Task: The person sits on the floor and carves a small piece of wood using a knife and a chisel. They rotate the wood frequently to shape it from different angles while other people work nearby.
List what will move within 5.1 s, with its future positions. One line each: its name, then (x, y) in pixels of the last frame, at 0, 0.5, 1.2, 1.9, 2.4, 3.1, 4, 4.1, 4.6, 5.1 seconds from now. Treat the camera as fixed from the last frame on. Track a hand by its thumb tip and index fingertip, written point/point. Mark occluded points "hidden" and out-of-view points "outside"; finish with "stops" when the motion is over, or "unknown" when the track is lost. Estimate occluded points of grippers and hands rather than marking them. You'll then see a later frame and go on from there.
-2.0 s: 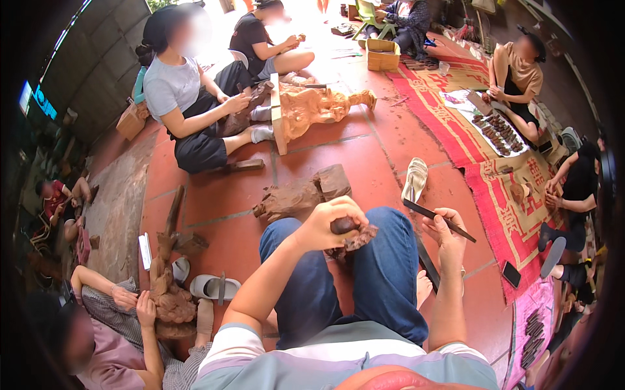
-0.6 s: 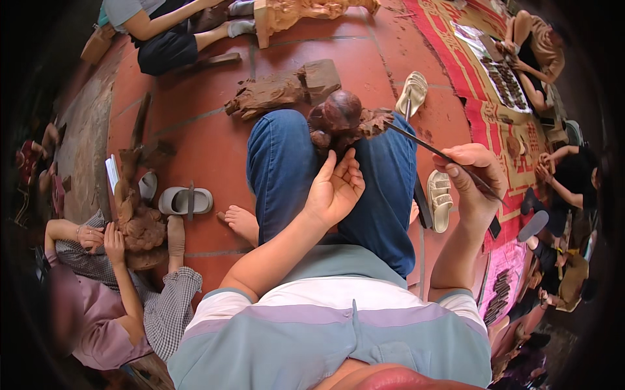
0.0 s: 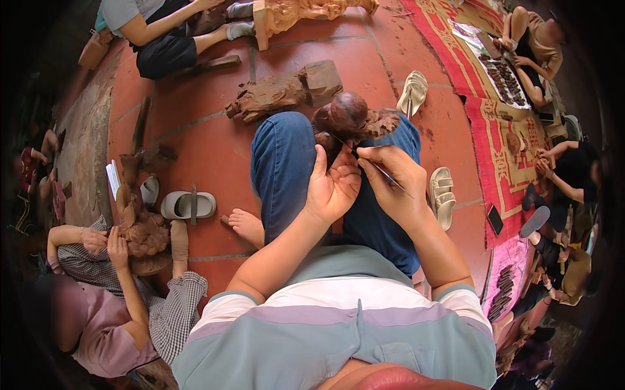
left hand: (316, 145)/(348, 142) (313, 146)/(342, 143) (314, 146)/(356, 144) (310, 147)/(345, 159) (316, 147)/(349, 160) (321, 139)/(366, 142) (325, 138)/(363, 148) (324, 144)/(360, 155) (322, 143)/(361, 151) (322, 141)/(363, 142)
right hand: (364, 163)/(364, 150) (359, 171)/(357, 158) (366, 166)/(367, 154) (364, 179)/(364, 168) (364, 177)/(365, 167) (376, 157)/(374, 151) (372, 165)/(371, 156) (370, 173)/(369, 164) (373, 166)/(370, 159) (372, 161)/(371, 154)

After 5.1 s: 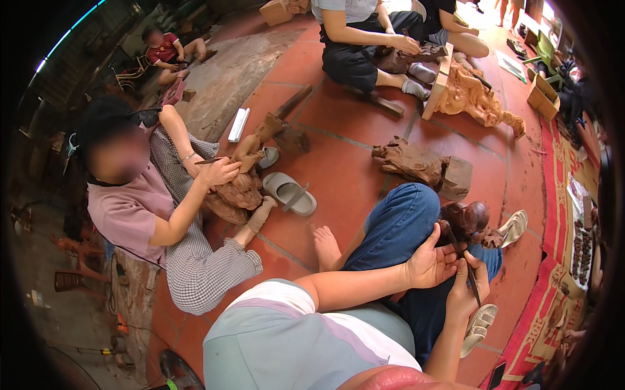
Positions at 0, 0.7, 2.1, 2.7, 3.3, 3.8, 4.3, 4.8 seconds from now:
small dark wooden figurine: (468, 224) (468, 224) (459, 219) stops
flat steel carving knife: (469, 269) (472, 270) (465, 266) (451, 267) (462, 269) (456, 268) (454, 274) (458, 266)
left hand: (434, 225)/(461, 244) (437, 224)/(464, 244) (428, 219)/(456, 240) (428, 219)/(453, 241) stops
right hand: (461, 262)/(463, 256) (465, 260)/(468, 254) (457, 254)/(462, 249) (449, 256)/(453, 251) (454, 258)/(459, 251) (451, 258)/(456, 253) (448, 262)/(453, 256) (451, 257)/(456, 252)

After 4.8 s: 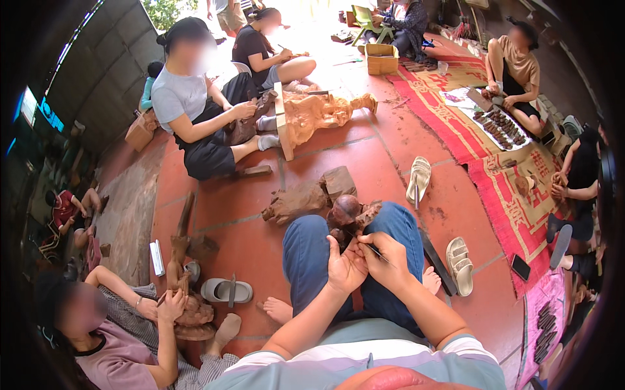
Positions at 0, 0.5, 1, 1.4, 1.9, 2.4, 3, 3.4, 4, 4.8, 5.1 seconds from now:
small dark wooden figurine: (350, 217) (348, 218) (349, 217) (349, 217) (348, 218) (349, 217) (348, 219) (346, 218) (347, 217) (336, 221) (342, 221)
flat steel carving knife: (374, 251) (368, 262) (375, 256) (375, 253) (367, 262) (378, 257) (368, 257) (367, 258) (374, 256) (374, 260) (369, 260)

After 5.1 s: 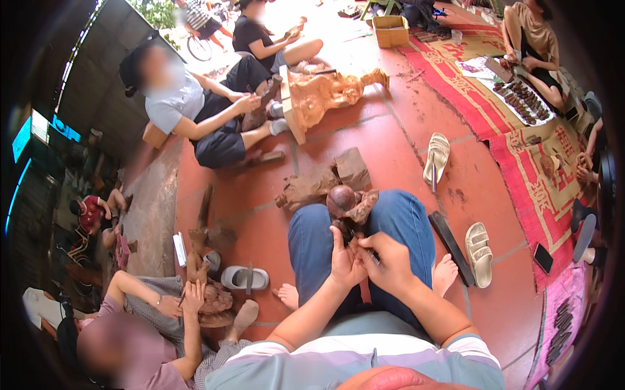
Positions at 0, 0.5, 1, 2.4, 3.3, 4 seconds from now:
flat steel carving knife: (372, 253) (385, 251) (373, 253) (368, 245) (369, 237) (364, 245)
right hand: (364, 247)/(366, 241) (368, 246)/(370, 237) (365, 250)/(365, 241) (355, 244)/(356, 236) (358, 238)/(359, 229) (354, 243)/(354, 234)

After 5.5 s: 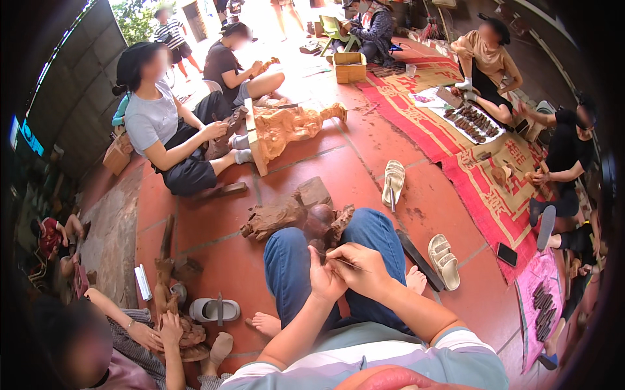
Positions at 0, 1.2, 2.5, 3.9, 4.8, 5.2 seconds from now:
small dark wooden figurine: (324, 225) (325, 225) (336, 231) (329, 225) stops
flat steel carving knife: (347, 263) (345, 255) (400, 238) (399, 229) (370, 241) (360, 225)
left hand: (308, 247)/(336, 243) (308, 246)/(338, 242) (329, 232)/(328, 208) (330, 224)/(317, 205) (347, 271)/(340, 253) (316, 259)/(315, 250)
right hand: (335, 260)/(334, 252) (336, 255)/(336, 248) (404, 226)/(388, 240) (403, 214)/(384, 230) (365, 231)/(357, 242) (346, 227)/(345, 224)

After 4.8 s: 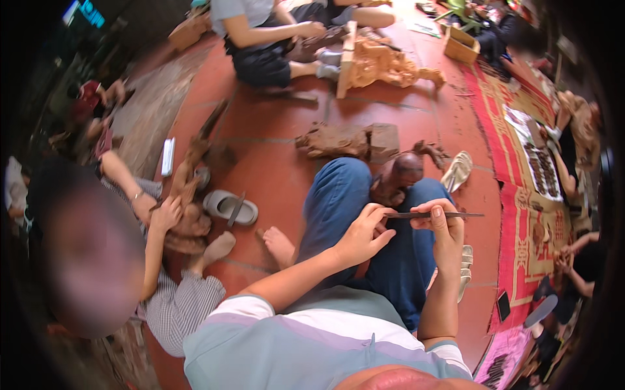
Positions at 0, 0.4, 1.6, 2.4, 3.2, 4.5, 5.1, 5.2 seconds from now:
flat steel carving knife: (428, 214) (430, 193) (392, 203) hidden hidden hidden (388, 202) (387, 198)
left hand: (388, 231)/(390, 210) (368, 204)/(371, 194) (374, 209)/(374, 197) (376, 213)/(371, 202) (378, 217)/(375, 206) (378, 225)/(378, 208) (375, 226)/(378, 208) (375, 219)/(377, 205)
right hand: (435, 203)/(420, 209) (423, 189)/(421, 185) (337, 223)/(351, 217) (339, 237)/(354, 223) (348, 235)/(362, 226) (350, 256)/(364, 241) (338, 265)/(357, 246) (336, 263)/(354, 244)

